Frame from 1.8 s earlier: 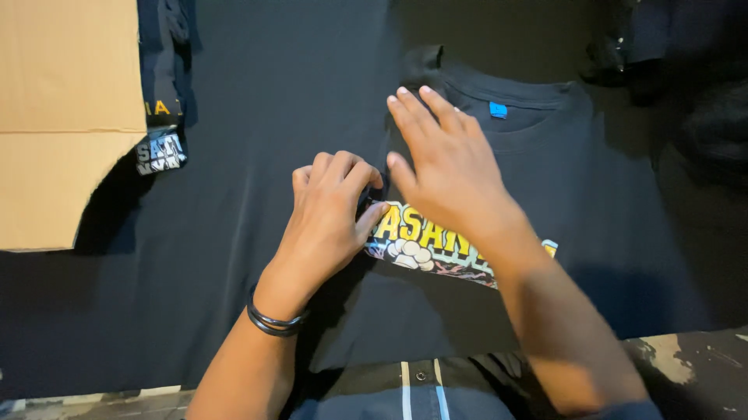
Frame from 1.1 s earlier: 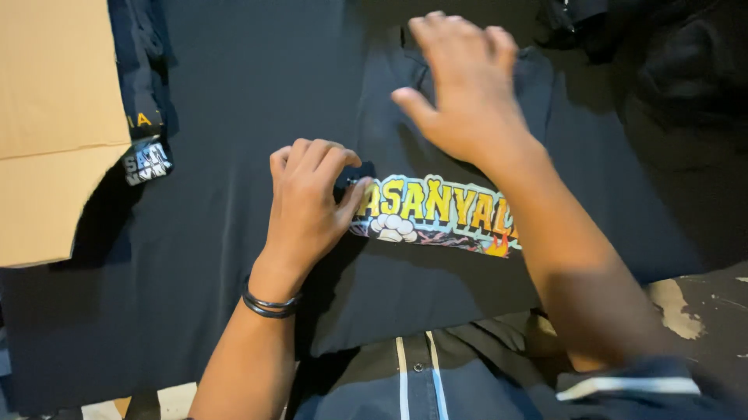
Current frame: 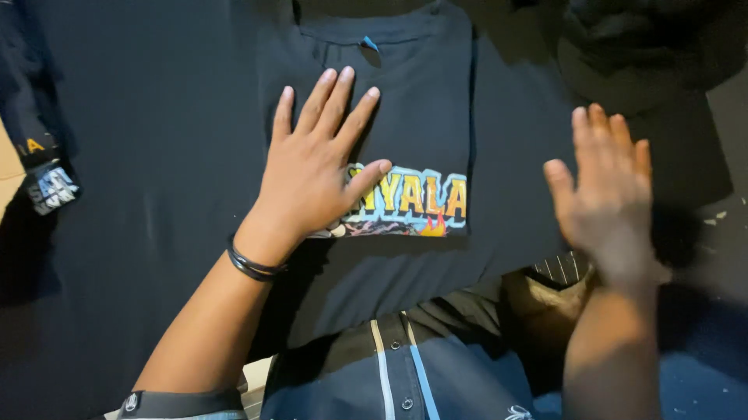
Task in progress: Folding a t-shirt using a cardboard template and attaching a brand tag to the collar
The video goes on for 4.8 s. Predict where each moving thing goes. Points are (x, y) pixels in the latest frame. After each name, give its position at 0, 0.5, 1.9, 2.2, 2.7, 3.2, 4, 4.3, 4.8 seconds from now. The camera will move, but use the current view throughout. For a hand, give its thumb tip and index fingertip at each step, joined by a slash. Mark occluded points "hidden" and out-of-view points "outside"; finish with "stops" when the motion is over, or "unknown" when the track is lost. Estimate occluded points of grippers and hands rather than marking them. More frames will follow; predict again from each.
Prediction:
left hand: (388, 163)/(375, 90) (347, 248)/(347, 184) (338, 152)/(311, 85) (331, 147)/(294, 76) (331, 160)/(313, 91) (314, 141)/(300, 88) (278, 118)/(258, 75) (348, 158)/(297, 90) (324, 283)/(353, 240)
right hand: (553, 166)/(580, 112) (407, 252)/(412, 210) (366, 154)/(374, 90) (366, 152)/(377, 90) (365, 153)/(376, 85) (340, 172)/(350, 110) (379, 142)/(392, 82) (359, 98)/(363, 37) (376, 145)/(370, 84)

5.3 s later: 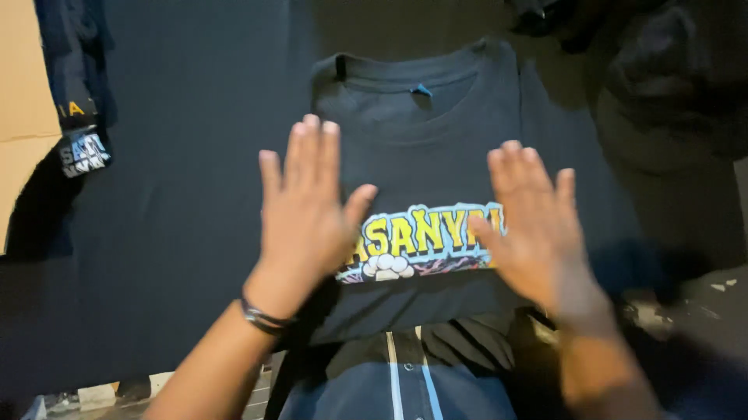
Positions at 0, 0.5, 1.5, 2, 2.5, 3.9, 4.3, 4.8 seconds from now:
left hand: (371, 190)/(331, 126) (376, 131)/(348, 68) (481, 151)/(492, 60) (494, 179)/(495, 101) (424, 210)/(440, 153) (410, 117)/(421, 70) (369, 97)/(404, 69) (385, 89)/(398, 61)
right hand: (473, 218)/(497, 156) (460, 133)/(486, 68) (540, 46)/(538, 4) (553, 59)/(559, 16) (494, 74)/(498, 32) (357, 366)/(322, 304) (333, 371)/(304, 296) (329, 296)/(317, 250)

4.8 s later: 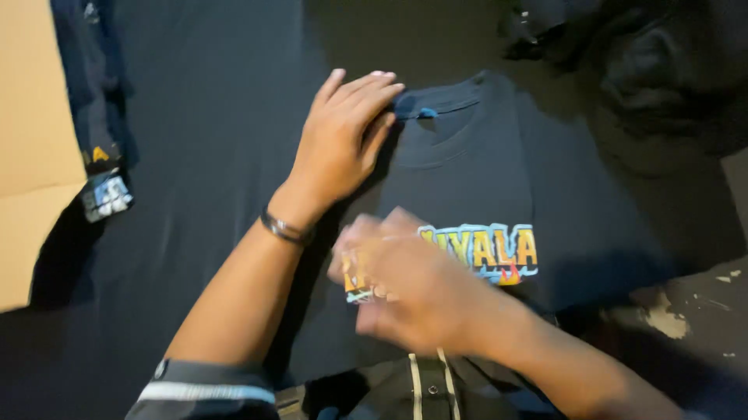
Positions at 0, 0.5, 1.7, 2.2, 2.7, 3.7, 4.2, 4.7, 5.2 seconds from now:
left hand: (390, 117)/(401, 90) (425, 143)/(416, 93) (373, 116)/(343, 54) (386, 141)/(385, 82) (407, 154)/(402, 86) (396, 148)/(376, 99) (404, 157)/(389, 90) (369, 133)/(344, 82) (365, 127)/(334, 79)
right hand: (350, 320)/(335, 275) (461, 270)/(473, 200) (484, 100)/(499, 45) (471, 120)/(469, 68) (463, 121)/(468, 66) (449, 136)/(454, 81) (452, 145)/(458, 83) (470, 129)/(481, 65) (451, 147)/(448, 93)

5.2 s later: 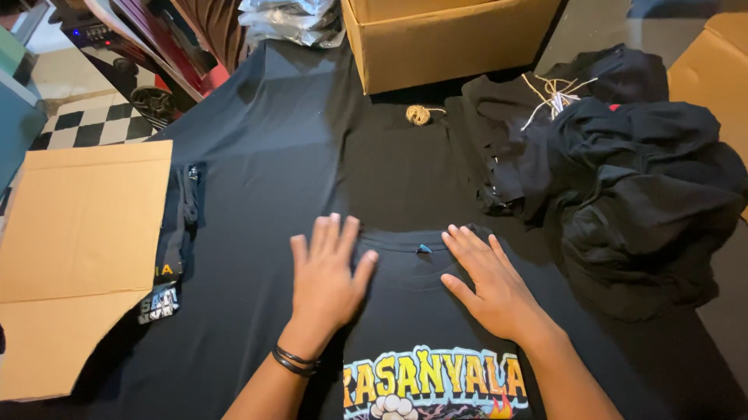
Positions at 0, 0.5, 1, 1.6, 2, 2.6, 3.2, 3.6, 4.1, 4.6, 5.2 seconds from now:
crumpled pile of black shirts: (649, 201) (649, 201) (649, 201) (649, 201) (649, 201) (649, 201) (655, 201) (635, 234) stops
brand tag with twine: (560, 104) (560, 104) (560, 104) (560, 104) (560, 104) (560, 104) (560, 104) (581, 118) (584, 119) (586, 121) (595, 121)
left hand: (374, 256)/(354, 220) (392, 282)/(386, 236) (398, 359)/(388, 296) outside/(373, 356) (419, 226)/(408, 205) (410, 214)/(412, 203) (553, 155)/(543, 140) (563, 140)/(556, 132) (569, 140)/(555, 107) (565, 146)/(567, 97) (579, 107)/(583, 105)
right hand: (444, 277)/(441, 236) (452, 270)/(456, 228) (464, 345)/(471, 293) outside/(487, 358) (445, 261)/(447, 227) (519, 161)/(515, 145) (591, 153)/(608, 161) (616, 151)/(615, 130) (595, 141)/(597, 148) (596, 141)/(602, 151) (604, 140)/(611, 139)

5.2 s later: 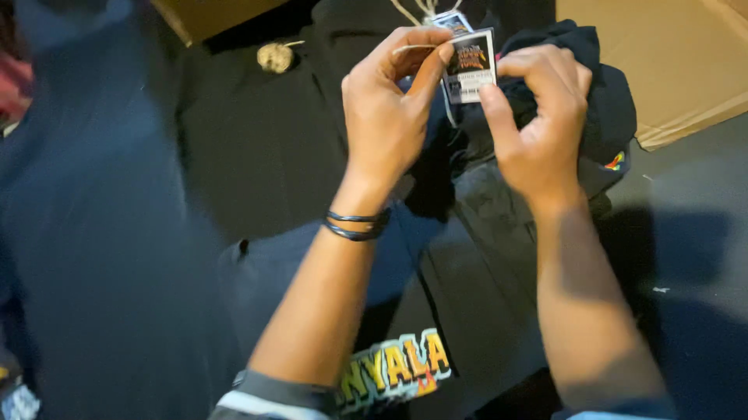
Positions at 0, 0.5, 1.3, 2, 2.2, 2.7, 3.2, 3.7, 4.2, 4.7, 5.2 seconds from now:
brand tag with twine: (469, 68) (322, 310) (325, 298) stops
left hand: (449, 47)/(453, 42) (308, 291)/(310, 278) (315, 280)/(319, 273) (310, 257)/(315, 251) (311, 258)/(316, 246) (315, 257)/(309, 260) (305, 250)/(311, 248) (307, 255)/(302, 258) (306, 248)/(307, 248) (308, 248)/(309, 242) (309, 248)/(310, 249)
right hand: (486, 85)/(494, 80) (326, 264)/(324, 264) (361, 262)/(359, 243) (347, 257)/(348, 258) (348, 254)/(340, 252) (338, 249)/(337, 243) (347, 244)/(347, 243) (321, 250)/(319, 248) (317, 253)/(329, 251) (322, 250)/(332, 250) (327, 242)/(332, 248)

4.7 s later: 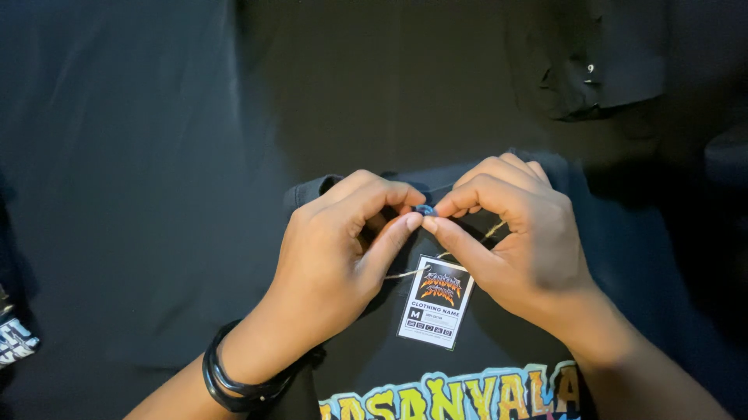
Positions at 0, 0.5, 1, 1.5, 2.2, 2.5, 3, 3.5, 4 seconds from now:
left hand: (417, 218)/(419, 206) (419, 219)/(418, 218) (419, 224)/(417, 215) (422, 223)/(418, 218) (422, 225)/(423, 215) (424, 227)/(423, 221) (423, 231)/(424, 220) (422, 228)/(425, 222) (417, 230)/(405, 212)
right hand: (428, 219)/(445, 222) (442, 211)/(446, 220) (436, 212)/(445, 224) (452, 207)/(446, 213) (446, 225)/(444, 220) (446, 225)/(451, 217) (446, 235)/(471, 242) (447, 228)/(458, 224) (464, 201)/(462, 204)

